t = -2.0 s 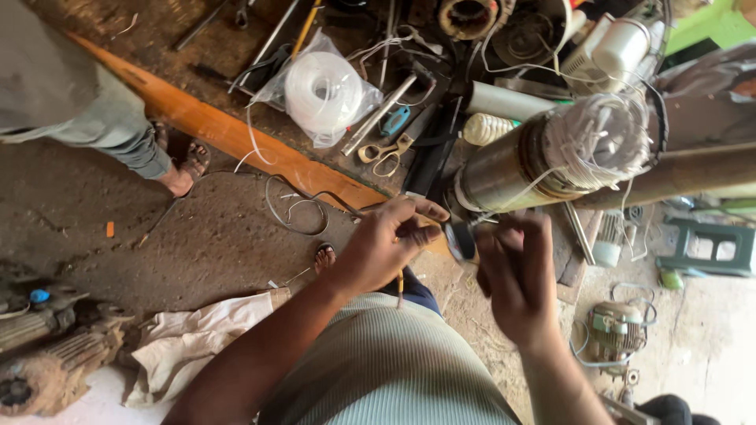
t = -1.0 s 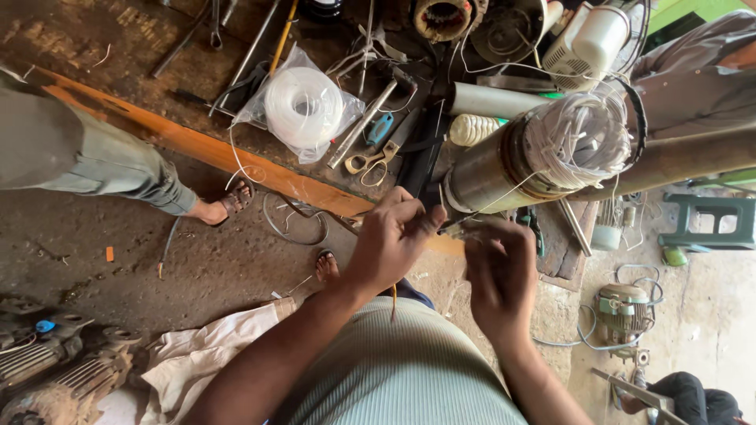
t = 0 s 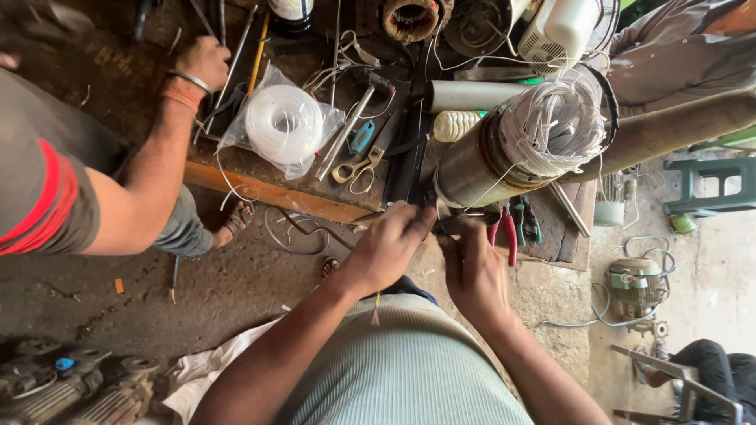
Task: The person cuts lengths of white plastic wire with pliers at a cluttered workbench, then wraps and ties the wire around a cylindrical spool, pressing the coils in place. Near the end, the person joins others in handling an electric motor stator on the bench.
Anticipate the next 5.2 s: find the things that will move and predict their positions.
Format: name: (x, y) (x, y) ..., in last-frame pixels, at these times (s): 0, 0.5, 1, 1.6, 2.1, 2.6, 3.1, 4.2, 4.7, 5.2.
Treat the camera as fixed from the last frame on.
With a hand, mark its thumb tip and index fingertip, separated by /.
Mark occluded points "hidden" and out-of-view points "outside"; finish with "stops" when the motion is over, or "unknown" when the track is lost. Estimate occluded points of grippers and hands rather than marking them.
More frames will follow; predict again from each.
black electrical tape roll: (443, 217) (437, 199) (450, 212) (437, 199) (444, 195) (468, 218) (456, 205) (451, 216) (464, 218) (493, 204)
dark power cable with coloured leads: (343, 241) (347, 224) (347, 223) (352, 229) (342, 222) (352, 214) (361, 230) (389, 233) (398, 248) (393, 239)
left hand: (433, 218)/(419, 230) (443, 218)/(426, 220) (436, 227)/(435, 215) (435, 213)/(425, 214) (446, 221)/(438, 220) (449, 215)/(448, 207) (467, 196)/(447, 199) (483, 205)/(459, 213) (478, 214)/(476, 213) (488, 220)/(473, 213)
right hand: (446, 242)/(458, 227) (476, 230)/(480, 220) (497, 218)/(498, 202) (453, 223)/(468, 211) (489, 214)/(493, 193) (498, 210)/(509, 196) (482, 217)/(491, 207) (485, 227)/(470, 199) (492, 233)/(481, 224) (505, 228)/(509, 203)

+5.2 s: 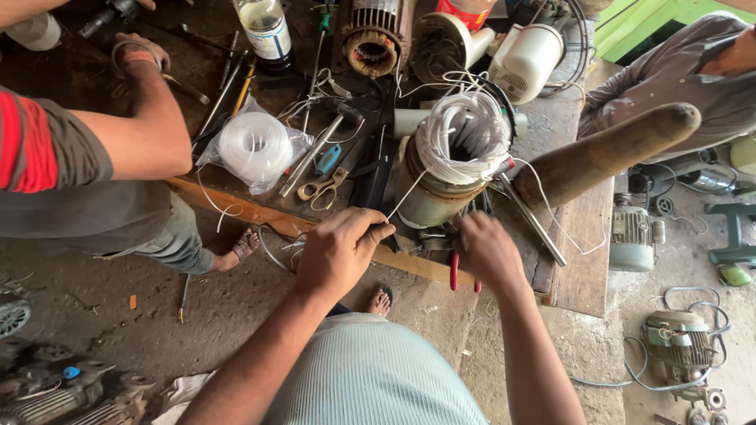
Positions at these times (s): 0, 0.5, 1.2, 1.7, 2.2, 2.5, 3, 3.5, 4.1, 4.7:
black electrical tape roll: (440, 225) (474, 219) stops
dark power cable with coloured leads: (293, 241) (369, 265) (327, 293) (319, 305) (317, 302) (325, 309) (329, 317) (321, 333) (308, 323) (308, 317)
translucent white plastic strip: hidden hidden hidden hidden hidden outside (157, 96) (314, 147) (320, 148) (350, 202)
left hand: (393, 228)/(381, 221) (390, 224)/(398, 233) (413, 155)/(427, 153) (392, 158)/(391, 158) (453, 52)/(475, 81) outside (277, 94)/(306, 105) (300, 237)/(332, 244) (349, 260)/(349, 251) (389, 145)/(399, 145)
right hand: (457, 250)/(461, 225) (403, 258)/(385, 245) (351, 353)/(375, 300) (333, 348)/(365, 309) (345, 345)/(372, 311) (353, 350)/(379, 319) (357, 354)/(384, 324) (372, 322)/(353, 320) (353, 320)/(347, 313) (357, 321)/(352, 312)

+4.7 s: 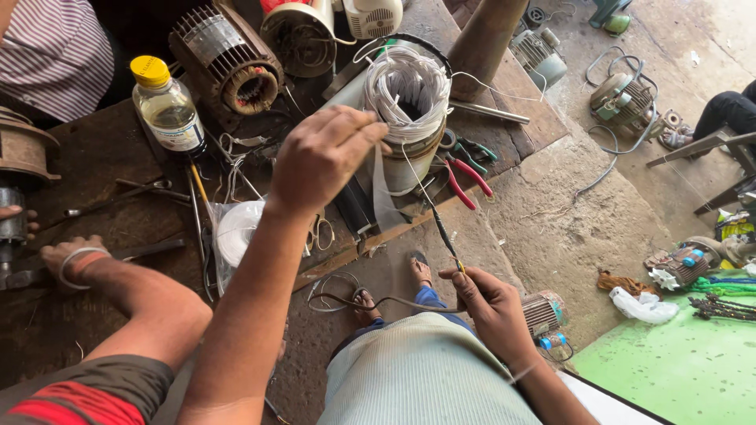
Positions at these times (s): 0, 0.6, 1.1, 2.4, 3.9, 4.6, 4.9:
dark power cable with coloured leads: (425, 308) (426, 305) (421, 298) (465, 250) (315, 276) stops
translucent white plastic strip: (384, 201) (472, 219) (440, 229) (404, 181) (395, 225) (434, 226) (443, 175)
left hand: (374, 133)/(383, 126) (398, 156)/(419, 168) (400, 166)/(413, 175) (451, 239)/(465, 232) (324, 156)/(319, 164) (376, 200)/(374, 193) (377, 182)/(379, 178)
right hand: (458, 278)/(445, 277) (462, 274)/(456, 250) (459, 269)/(456, 259) (465, 252)/(467, 243) (491, 160)/(480, 153) (427, 106)/(414, 108) (440, 109)/(429, 108)

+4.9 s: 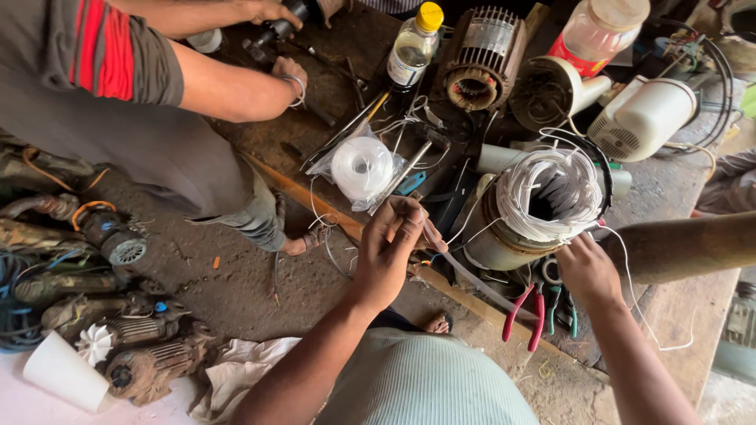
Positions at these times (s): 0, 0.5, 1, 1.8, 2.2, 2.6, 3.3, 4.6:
translucent white plastic strip: (463, 272) (449, 263) (453, 267) (414, 272) (436, 285) (439, 289) stops
knife with dark handle: hidden (547, 326) (475, 314) (410, 253) (441, 280) stops
left hand: (416, 216)/(424, 217) (434, 231)/(431, 229) (417, 227)/(420, 222) (393, 238)/(404, 232) (407, 260)/(419, 249) (412, 263)/(420, 253) stops
right hand: (560, 250)/(554, 239) (564, 361)/(570, 353) (464, 342)/(464, 318) (396, 270)/(418, 235) (425, 298)/(448, 268) stops

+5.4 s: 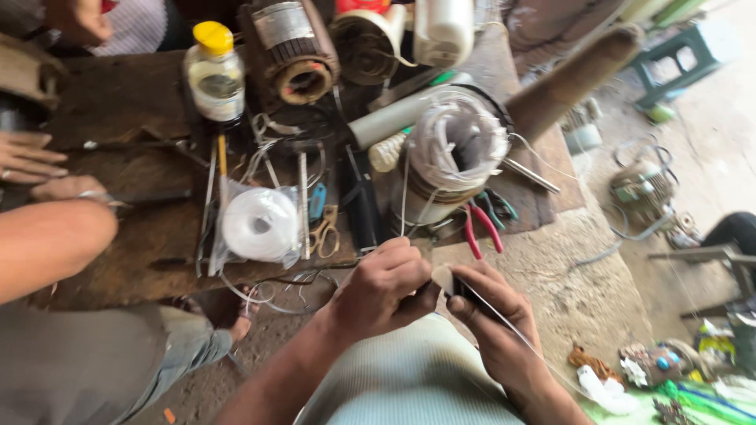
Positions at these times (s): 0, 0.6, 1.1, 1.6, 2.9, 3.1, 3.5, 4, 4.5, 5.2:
translucent white plastic strip: (478, 297) (458, 289) (473, 290) (497, 324) (385, 206) (386, 204) (375, 186) (385, 206) (384, 216) (384, 216)
knife with dark handle: (446, 281) (454, 280) (462, 279) (462, 320) (448, 281) (461, 305) (641, 319) hidden hidden hidden
left hand: (438, 289)/(426, 280) (426, 291)/(408, 294) (445, 306)/(427, 299) (450, 325)/(441, 310) (413, 282)/(402, 284) (423, 283)/(403, 283) (445, 271)/(425, 272) (438, 266)/(424, 226) (310, 300)/(287, 291) outside
right hand: (451, 305)/(448, 273) (544, 311)/(539, 272) (446, 318)/(448, 254) (466, 350)/(446, 302) (450, 309)/(433, 273) (475, 320)/(460, 282) (620, 346)/(612, 314) (476, 190)/(477, 172) (473, 249)/(476, 238) (193, 230)/(191, 221)

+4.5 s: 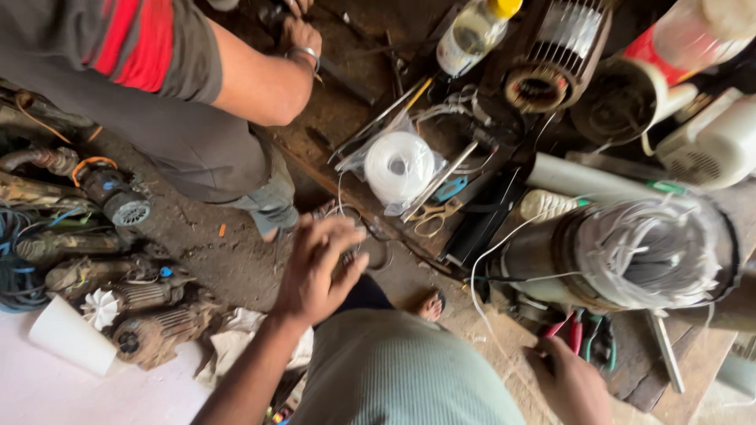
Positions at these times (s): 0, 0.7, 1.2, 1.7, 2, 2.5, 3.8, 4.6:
left hand: (370, 254)/(362, 231) outside outside outside outside outside outside outside
right hand: (528, 354)/(541, 348) (345, 130)/(349, 123) (286, 32)/(299, 7) (293, 35)/outside (297, 42)/(309, 12) (299, 43)/(309, 18) stops

